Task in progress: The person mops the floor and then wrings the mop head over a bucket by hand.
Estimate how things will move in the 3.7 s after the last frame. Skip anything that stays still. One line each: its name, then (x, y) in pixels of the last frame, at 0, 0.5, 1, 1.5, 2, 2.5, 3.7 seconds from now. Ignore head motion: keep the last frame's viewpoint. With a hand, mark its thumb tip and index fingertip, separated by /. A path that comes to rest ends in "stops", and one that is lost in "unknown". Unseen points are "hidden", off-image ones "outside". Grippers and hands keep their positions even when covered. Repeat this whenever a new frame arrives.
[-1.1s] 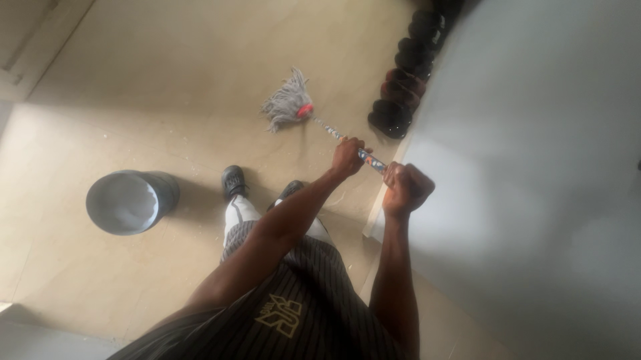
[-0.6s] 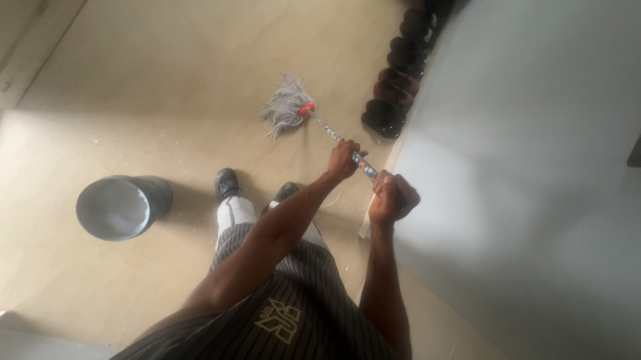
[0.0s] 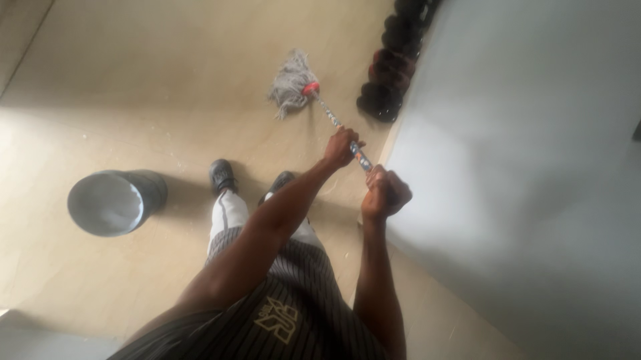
string mop with patterned handle: (325, 108) (316, 124) (291, 135) (295, 139) (310, 137) (312, 141) (318, 139)
left hand: (363, 145)/(355, 146) (360, 157)/(351, 157) (341, 158)/(338, 159) (341, 163)/(343, 159) (352, 160)/(351, 157) (356, 162)/(352, 159) (360, 161)/(354, 165)
right hand: (382, 174)/(378, 192) (395, 171)/(387, 191) (395, 162)/(394, 183) (405, 163)/(402, 183) (400, 159)/(398, 182) (398, 164)/(398, 188) (395, 175)/(396, 196)

